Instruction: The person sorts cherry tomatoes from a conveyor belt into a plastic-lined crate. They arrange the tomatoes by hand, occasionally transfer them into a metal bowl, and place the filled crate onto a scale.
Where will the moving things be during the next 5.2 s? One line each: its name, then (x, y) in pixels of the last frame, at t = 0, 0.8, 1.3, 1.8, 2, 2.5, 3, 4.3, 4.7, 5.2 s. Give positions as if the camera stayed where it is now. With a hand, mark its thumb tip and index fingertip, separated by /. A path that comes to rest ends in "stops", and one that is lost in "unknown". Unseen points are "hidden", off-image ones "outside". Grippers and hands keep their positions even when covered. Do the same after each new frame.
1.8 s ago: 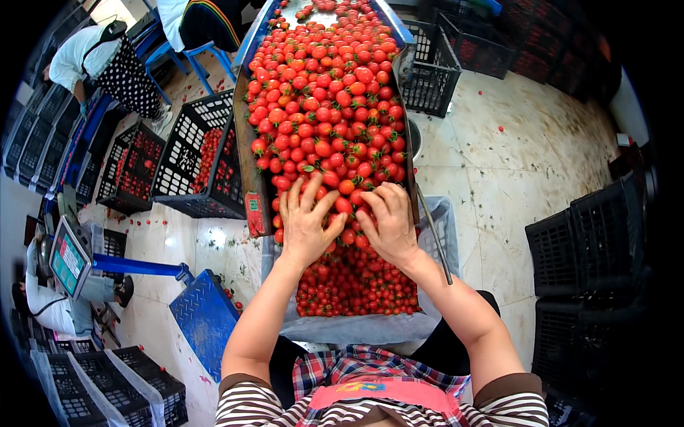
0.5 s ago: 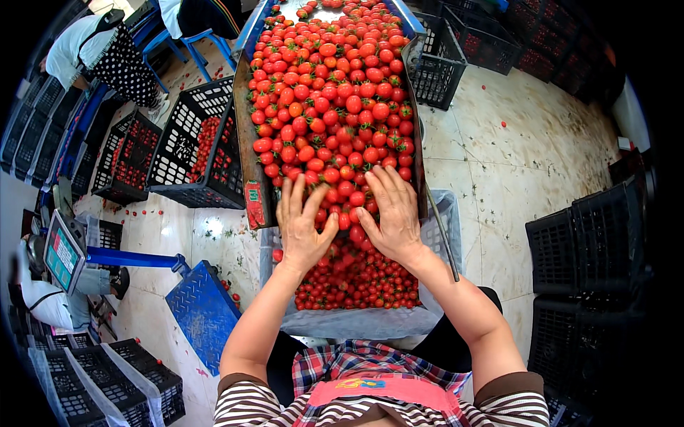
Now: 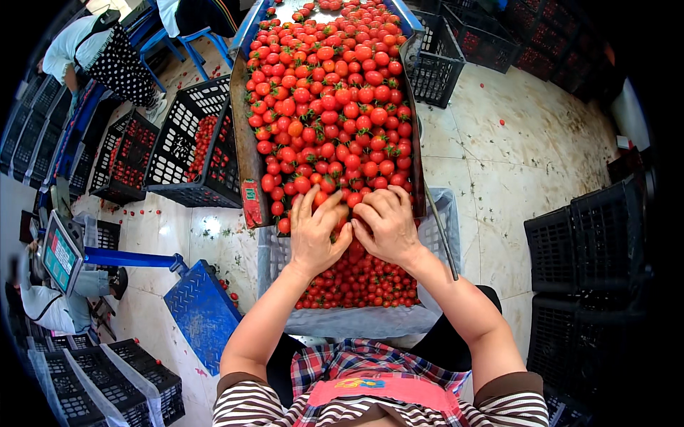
left hand: (345, 226)/(341, 210) (331, 215)/(322, 190) (331, 221)/(328, 202) (323, 205)/(310, 179) (330, 208)/(318, 180) (342, 218)/(338, 198) (362, 183)/(348, 154) (356, 164)/(337, 135) (359, 179)/(353, 154) (336, 267)/(338, 249)
right hand: (356, 221)/(357, 203) (354, 215)/(363, 184) (357, 212)/(360, 190) (353, 219)/(360, 197) (355, 219)/(361, 200) (350, 223)/(357, 188) (363, 204)/(378, 170) (361, 205)/(370, 174) (359, 207)/(370, 172) (357, 204)/(363, 188)

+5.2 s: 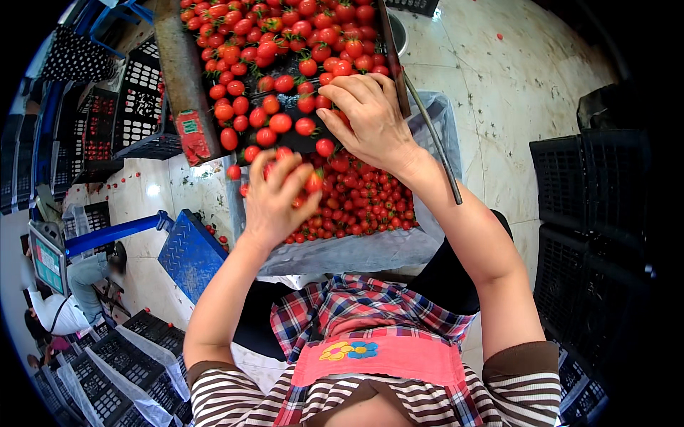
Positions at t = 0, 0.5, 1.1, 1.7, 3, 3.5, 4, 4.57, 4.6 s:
left hand: (313, 193)/(311, 171) (341, 191)/(338, 169) (326, 199)/(315, 184) (347, 200)/(326, 178) (289, 205)/(294, 185) (377, 236)/(371, 203) (322, 199)/(315, 184) (205, 206)/(210, 201) (179, 185)/(186, 180)
right hand: (323, 113)/(328, 93) (330, 114)/(330, 95) (327, 110)/(329, 95) (323, 117)/(318, 97) (330, 119)/(320, 95) (326, 121)/(322, 101) (326, 122)/(316, 99) stops

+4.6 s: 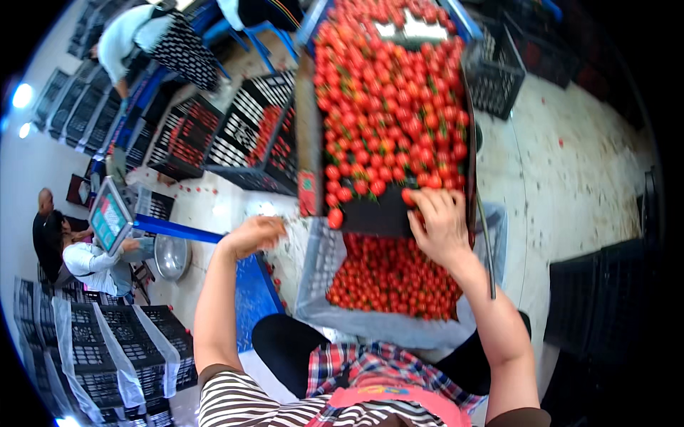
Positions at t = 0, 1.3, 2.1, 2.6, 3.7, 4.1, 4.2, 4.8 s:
empty black plastic crate: (623, 294) (623, 294) hidden (610, 174) (545, 165) (538, 169) stops
left hand: (276, 225)/(280, 222) (416, 215)/(408, 183) (394, 206)/(388, 175) (406, 209)/(401, 177) (401, 222)/(399, 187) (418, 217)/(412, 184) (420, 215)/(413, 181) (390, 203)/(373, 176)
right hand: (414, 215)/(412, 195) (409, 265)/(423, 244) unknown

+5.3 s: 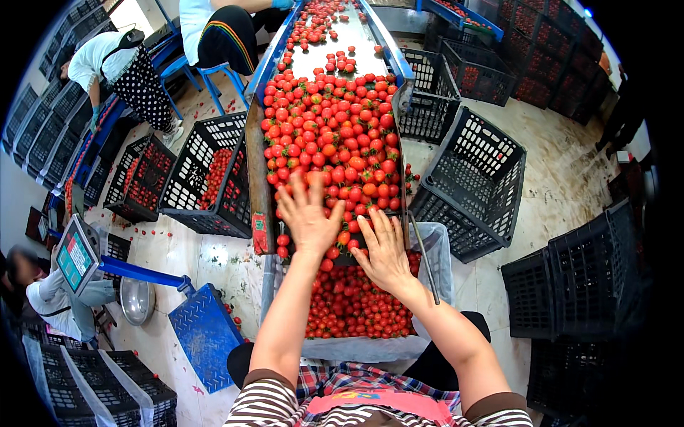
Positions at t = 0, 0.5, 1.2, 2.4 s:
orange-red cherry tomato: hidden hidden (297, 256) (164, 154)
left hand: (337, 205)/(317, 177) (289, 233)/(289, 224) (265, 244)/(296, 249) (285, 187)/(272, 168)
right hand: (353, 248)/(362, 215) (342, 263)/(347, 231) (341, 263)/(347, 237) (345, 251)/(359, 213)

